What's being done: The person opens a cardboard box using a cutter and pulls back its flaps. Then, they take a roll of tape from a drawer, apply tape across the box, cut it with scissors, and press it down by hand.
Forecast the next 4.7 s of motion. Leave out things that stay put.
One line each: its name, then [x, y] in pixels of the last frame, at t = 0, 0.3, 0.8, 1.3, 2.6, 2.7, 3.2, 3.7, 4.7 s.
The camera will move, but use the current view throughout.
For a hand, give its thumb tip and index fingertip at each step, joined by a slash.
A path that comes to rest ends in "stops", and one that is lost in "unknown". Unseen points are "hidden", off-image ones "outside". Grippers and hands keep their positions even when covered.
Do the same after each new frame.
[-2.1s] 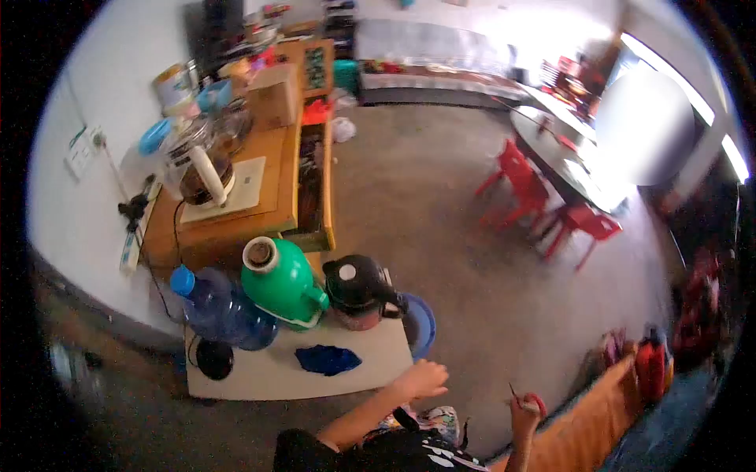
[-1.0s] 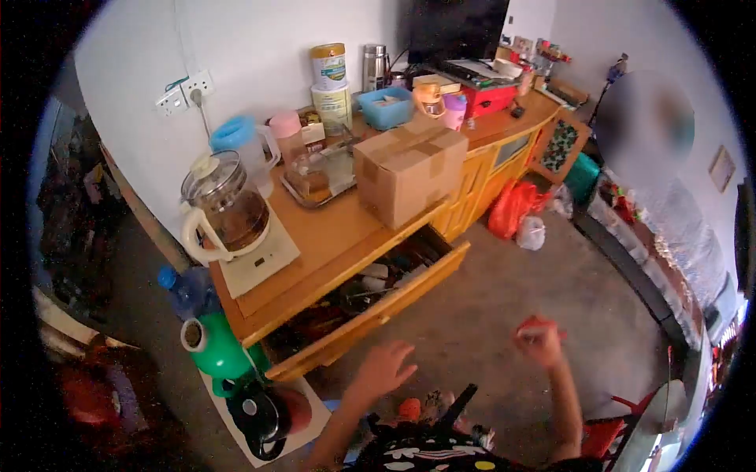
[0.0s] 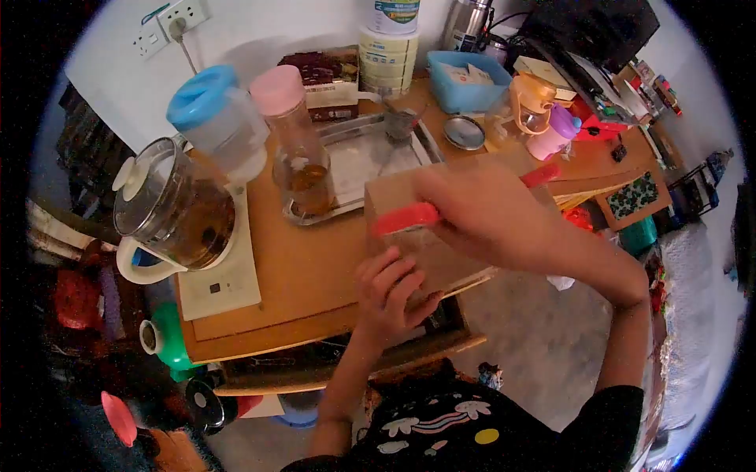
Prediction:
red-handled scissors: [455, 203] [448, 204] [449, 201] [452, 216] [588, 185] [589, 184] [583, 203] [541, 259] [541, 261]
brown cardboard box: [449, 227] [449, 225] [447, 226] [444, 227] [462, 220] [463, 219] [474, 214] stops
right hand: [439, 217]/[438, 195] [430, 215]/[430, 194] [438, 211]/[436, 190] [443, 215]/[438, 191] [580, 183]/[576, 169] [582, 182]/[582, 168] [575, 209]/[572, 186] [536, 274]/[506, 236] [534, 260]/[510, 240]

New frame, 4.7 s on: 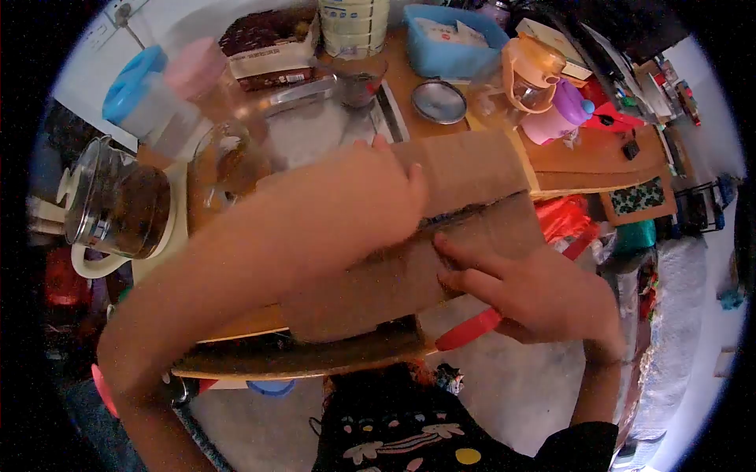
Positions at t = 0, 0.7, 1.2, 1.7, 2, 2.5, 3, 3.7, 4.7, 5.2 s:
red-handled scissors: [502, 309] [503, 317] [508, 313] [508, 302] [516, 317] [508, 315] [503, 325] [502, 270] [567, 216] [570, 237]
brown cardboard box: [408, 234] [405, 233] [404, 222] [402, 213] [395, 226] [411, 223] [412, 228] [397, 229] [406, 231] [423, 234]
left hand: [371, 203]/[399, 163] [345, 213]/[388, 165] [355, 216]/[392, 167] [356, 225]/[399, 167] [349, 218]/[390, 160] [352, 219]/[401, 168] [365, 232]/[398, 171] [371, 269]/[369, 251] [448, 283]/[397, 245] [442, 280]/[400, 235]
right hand: [494, 303]/[461, 272] [501, 314]/[459, 281] [497, 303]/[468, 283] [463, 291]/[427, 274] [489, 294]/[463, 288] [493, 301]/[464, 285] [494, 302]/[460, 278] [494, 306]/[468, 255] [556, 240]/[537, 196] [567, 219]/[562, 213]

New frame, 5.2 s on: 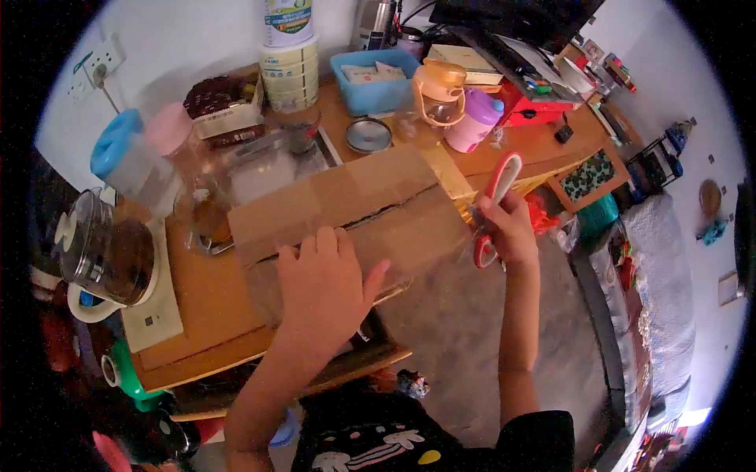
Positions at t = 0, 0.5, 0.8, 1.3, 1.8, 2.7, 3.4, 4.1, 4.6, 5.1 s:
red-handled scissors: [490, 212] [499, 233] [486, 212] [470, 196] [472, 210] [478, 209] [480, 229] [480, 217] [474, 221] [475, 221]
brown cardboard box: [351, 230] [349, 233] [365, 223] [377, 208] [382, 208] [378, 215] stops
left hand: [377, 266]/[336, 236] [379, 266]/[338, 246] [368, 271]/[330, 236] [417, 254]/[403, 216] [442, 252]/[439, 208] [444, 256]/[435, 227] [436, 258]/[407, 219] stops
right hand: [480, 197]/[480, 196] [492, 211]/[494, 211] [473, 199]/[478, 197] [466, 204]/[455, 183] [464, 216]/[459, 188] [472, 216]/[465, 182] [474, 239]/[471, 203] [475, 228]/[468, 182] stops

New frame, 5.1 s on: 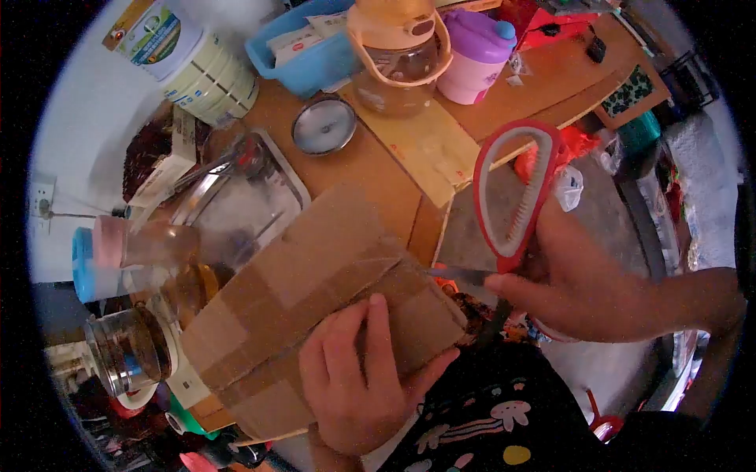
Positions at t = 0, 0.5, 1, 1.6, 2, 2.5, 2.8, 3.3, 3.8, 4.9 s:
red-handled scissors: [510, 262] [508, 276] [506, 270] [500, 238] [470, 217] [365, 168] [271, 230] [280, 231] [290, 240] [441, 159]
brown cardboard box: [321, 313] [313, 313] [306, 317] [305, 334] [327, 342] [347, 349] [345, 350] [351, 343] [346, 334] [365, 345]
left hand: [440, 348]/[374, 308] [433, 345]/[363, 302] [440, 347]/[359, 293] [443, 348]/[365, 311] [449, 361]/[399, 340] [400, 342]/[392, 350] [370, 346]/[359, 347] [371, 365]/[353, 363] [389, 379]/[367, 373] [361, 389]/[329, 375]
right hand: [504, 280]/[500, 179] [502, 295]/[490, 205] [497, 293]/[488, 226] [493, 270]/[475, 209] [478, 247]/[442, 183] [353, 242]/[350, 137] [233, 256]/[283, 191] [246, 263]/[284, 193] [256, 269]/[273, 199] [457, 139]/[449, 127]

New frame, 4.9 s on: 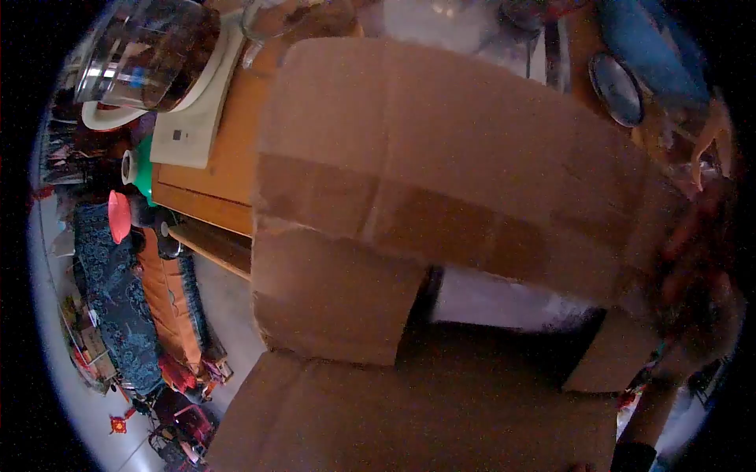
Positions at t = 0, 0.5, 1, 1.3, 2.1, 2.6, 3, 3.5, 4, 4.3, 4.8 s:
red-handled scissors: [685, 265] [714, 243] [707, 267] [644, 236] hidden hidden hidden hidden hidden hidden hidden
brown cardboard box: [449, 277] [488, 260] [523, 222] [514, 221] [514, 216] [533, 212] stops
left hand: [542, 388]/[566, 369] [570, 439]/[601, 431] [627, 386]/[687, 302] [618, 394]/[685, 308] [538, 388]/[487, 298] [391, 378]/[400, 368] [246, 282]/[236, 263] [252, 265]/[244, 241] [251, 259]/[240, 238] [246, 261]/[232, 242] [244, 261]/[229, 244]
right hand: [709, 285]/[703, 260] [711, 253]/[692, 183] [707, 265]/[713, 243] [637, 239]/[649, 218] [627, 185]/[633, 160] [648, 375]/[694, 313] [492, 353]/[605, 307] [475, 334]/[598, 262] [462, 339]/[576, 267] [460, 335]/[597, 259] [412, 332]/[572, 240]

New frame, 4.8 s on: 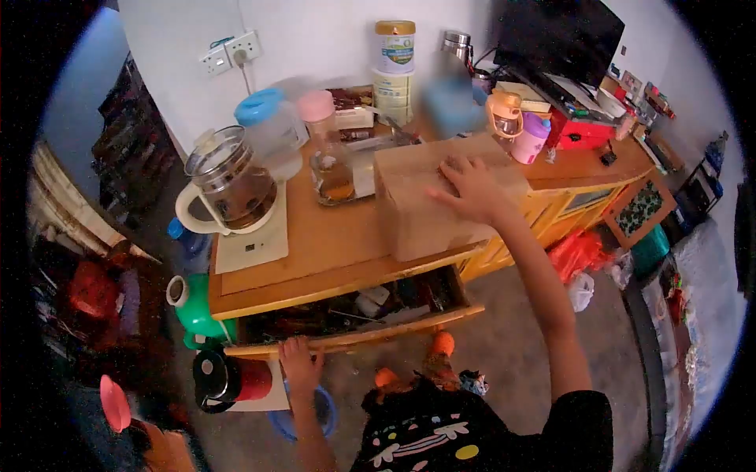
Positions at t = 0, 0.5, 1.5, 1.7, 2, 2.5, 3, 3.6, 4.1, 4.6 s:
left hand: [319, 351]/[303, 339] [323, 349]/[306, 337] outside outside outside outside outside [324, 374]/[311, 357] [323, 325]/[323, 307] [311, 334]/[313, 320]
right hand: [433, 193]/[445, 168] [424, 192]/[427, 173] [662, 211]/[655, 184] [651, 219]/[649, 192] [617, 209]/[612, 186] [549, 219]/[534, 187] [439, 312]/[428, 291] [405, 343]/[404, 325] [360, 309]/[361, 291] [359, 320]/[366, 303]

